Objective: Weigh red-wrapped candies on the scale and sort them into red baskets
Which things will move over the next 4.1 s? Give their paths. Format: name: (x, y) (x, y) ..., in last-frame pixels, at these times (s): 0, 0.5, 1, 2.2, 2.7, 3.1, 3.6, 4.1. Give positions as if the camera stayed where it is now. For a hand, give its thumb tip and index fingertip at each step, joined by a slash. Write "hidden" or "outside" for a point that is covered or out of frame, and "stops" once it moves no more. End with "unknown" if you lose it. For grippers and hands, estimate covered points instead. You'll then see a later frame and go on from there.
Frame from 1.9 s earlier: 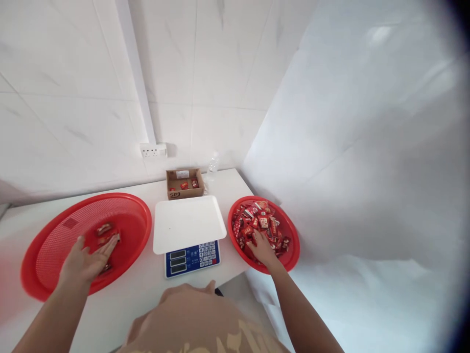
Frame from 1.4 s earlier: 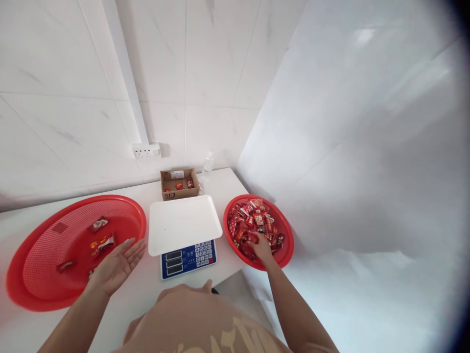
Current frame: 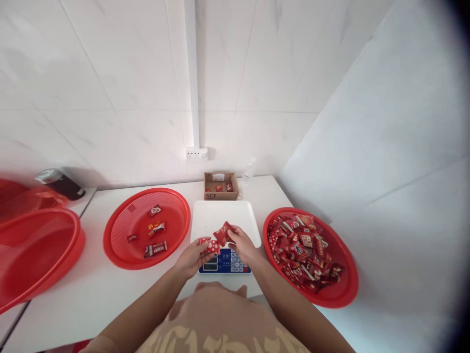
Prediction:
plain red candy packet: (223, 233) (229, 214) stops
red packet with white dots: (210, 246) (215, 253) (222, 237) (230, 226) stops
red packet with white dots: hidden hidden hidden hidden hidden (293, 246) (228, 271) (231, 235)
small red candy: hidden hidden hidden hidden hidden hidden (209, 252) (187, 241)
left hand: (211, 241)/(210, 240) (215, 251)/(211, 247) (204, 247)/(200, 242) (191, 247)/(189, 245) (197, 251)/(195, 250) (201, 254)/(201, 253) (217, 252)/(217, 253) (191, 239)/(197, 248)
right hand: (226, 229)/(226, 227) (216, 254)/(217, 256) (224, 238)/(219, 226) (292, 265)/(287, 257) (291, 266)/(287, 261) (287, 243)/(285, 241) (221, 258)/(218, 258) (234, 234)/(238, 224)

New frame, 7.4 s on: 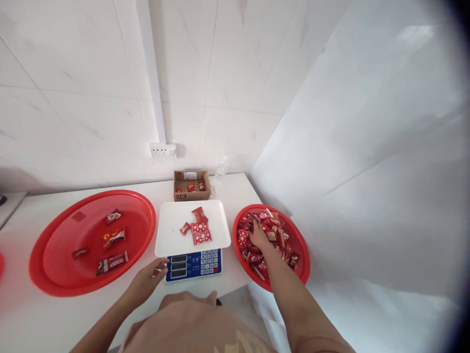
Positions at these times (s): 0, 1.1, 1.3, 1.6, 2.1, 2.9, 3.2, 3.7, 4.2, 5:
red packet with white dots: (201, 227) (201, 227) (201, 227) (192, 228) (185, 226) (185, 226) (183, 226) (194, 221) stops
red packet with white dots: (202, 237) (202, 237) (202, 237) (197, 238) (189, 238) stops
small red-and-white candy: hidden (237, 229) (215, 226) hidden hidden (205, 236) stops
red plastic basket: outside outside outside outside outside outside outside outside outside (90, 248)
left hand: (167, 269)/(170, 263) (172, 274)/(175, 269) (170, 276)/(174, 269) (166, 279)/(170, 272) (162, 277)/(167, 270) (161, 273)/(166, 265) (160, 274)/(166, 267) (155, 273)/(160, 265) (77, 260)/(54, 255) (164, 244)/(169, 232)
right hand: (251, 232)/(253, 218) (237, 229)/(235, 223) (219, 230)/(219, 218) (200, 236)/(201, 223) (200, 232)/(200, 220) (207, 233)/(202, 228) (187, 235)/(186, 225) (213, 231)/(214, 222) (240, 257)/(241, 248) (239, 257)/(239, 250)

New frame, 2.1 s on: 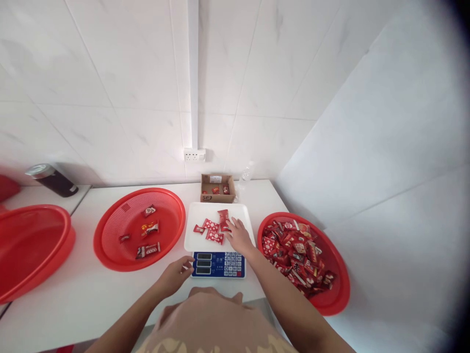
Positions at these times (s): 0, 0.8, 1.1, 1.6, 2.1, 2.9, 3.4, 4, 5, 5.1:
red packet with white dots: (215, 236) (215, 236) (215, 236) (215, 236) (215, 236) (215, 236) (215, 236) (216, 235) (155, 215) (155, 215)
small red candy: (199, 229) (199, 229) (199, 229) (199, 229) (199, 229) (199, 229) (206, 227) (209, 231) (126, 252) (126, 252)
red plastic basket: (26, 249) (26, 249) (26, 249) (50, 243) (69, 239) (136, 232) stops
left hand: (192, 268)/(196, 262) (191, 264)/(195, 258) (190, 265)/(194, 260) (185, 262)/(189, 257) (126, 241)/(111, 235) (193, 238)/(197, 228) (202, 232)/(212, 224) (216, 237)/(214, 233) (171, 248)/(166, 236) (173, 248)/(167, 235)
right hand: (226, 232)/(226, 221) (232, 234)/(227, 229) (214, 233)/(212, 224) (239, 233)/(239, 224) (265, 263)/(266, 255) (265, 263)/(264, 257) (265, 262)/(265, 257) (265, 263)/(265, 257) (263, 264)/(268, 251) (255, 262)/(259, 247)

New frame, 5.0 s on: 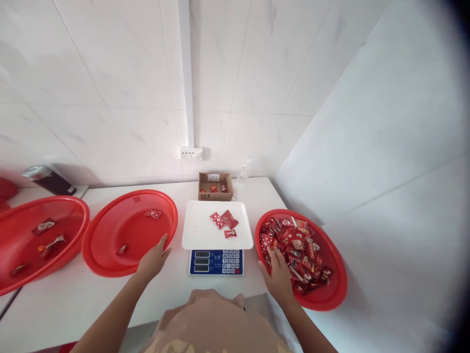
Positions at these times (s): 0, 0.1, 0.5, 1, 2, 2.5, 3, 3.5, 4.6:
plain red candy packet: (229, 220) (229, 220) (228, 217) (225, 219) (227, 236) (209, 251) (172, 242) (131, 217) (131, 217)
red packet with white dots: (217, 220) (217, 220) (217, 220) (219, 219) (222, 233) (204, 250) (172, 241) (129, 229) (129, 229)
small red-and-white candy: (230, 233) (230, 233) hidden hidden hidden hidden (169, 240) hidden (144, 226)
left hand: (168, 246)/(164, 235) (171, 246)/(165, 234) (171, 244)/(164, 230) (185, 239)/(182, 228) (214, 246)/(214, 243) (204, 235)/(213, 234) (171, 231)/(174, 229) (154, 225)/(159, 223) (181, 239)/(187, 233)
right hand: (260, 261)/(266, 248) (252, 259)/(256, 244) (220, 231)/(223, 217) (218, 219)/(218, 219) (222, 229)/(223, 235) (210, 231)/(208, 226) (214, 241)/(216, 224) (272, 254)/(279, 244) (273, 256)/(275, 245)

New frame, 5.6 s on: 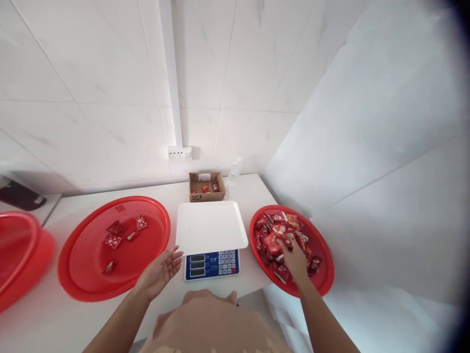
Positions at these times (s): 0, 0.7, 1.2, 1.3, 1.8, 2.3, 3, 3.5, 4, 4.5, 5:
square red-and-gold packet: (272, 244) (214, 253) (195, 223) stops
long red patterned packet: (281, 233) (223, 237) (228, 238) (226, 239) (208, 269) (205, 263) (192, 266) (193, 267) (192, 267) (190, 272) (187, 275)
red packet with white logo: hidden (232, 263) (235, 259) (233, 258) (227, 275) (208, 255) (194, 256) (197, 259) (195, 259) (194, 262) (190, 264)
dark red candy packet: hidden hidden hidden hidden hidden hidden hidden hidden (276, 242) (285, 244) (235, 232)
pair of small red candies: hidden hidden hidden hidden hidden hidden hidden hidden hidden (284, 236) (237, 220)
left hand: (176, 249)/(179, 246) (214, 251)/(215, 250) (203, 256)/(203, 243) (203, 262)/(203, 250) (210, 258)/(210, 257) (212, 255)/(212, 256) (197, 252)/(199, 256) (199, 254)/(202, 261) (198, 254)/(201, 261) (197, 257)/(199, 263) (192, 257)/(195, 263)
right hand: (278, 240)/(282, 238) (225, 245)/(224, 244) (229, 244)/(230, 245) (226, 245)/(228, 246) (218, 249)/(218, 265) (228, 238)/(224, 233) (275, 244)/(269, 240) (256, 239)/(256, 225) (276, 234)/(276, 231) (285, 235)/(286, 232) (235, 223)/(236, 221)

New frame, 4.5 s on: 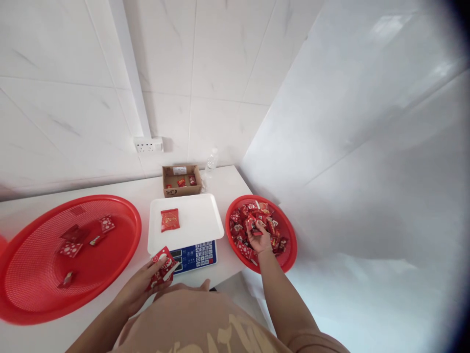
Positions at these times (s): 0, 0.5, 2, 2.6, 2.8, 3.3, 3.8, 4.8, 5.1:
long red patterned packet: (161, 272) (160, 274) (151, 275) (153, 276) (165, 272) (170, 272) (172, 233) (184, 231) (184, 231)
red packet with white logo: (165, 261) (160, 264) (151, 268) (152, 268) (162, 265) (180, 257) (202, 248) hidden hidden
dark red candy packet: (256, 230) (209, 225) (189, 225) stops
pair of small red candies: (255, 224) (210, 213) (188, 217) (191, 213) stops
left hand: (168, 255)/(171, 261) (162, 256)/(167, 262) (151, 260)/(157, 265) (154, 260)/(159, 266) (165, 261)/(171, 262) (176, 276)/(174, 265) (171, 232)/(168, 231) (166, 274)/(167, 270) (98, 249)/(84, 238)
right hand: (256, 223)/(257, 220) (209, 217)/(211, 214) (191, 226)/(188, 219) (183, 238)/(180, 228) (172, 265)/(167, 257) (181, 265)/(180, 260) (200, 252)/(200, 250) (229, 250)/(235, 236) (231, 251)/(233, 240)

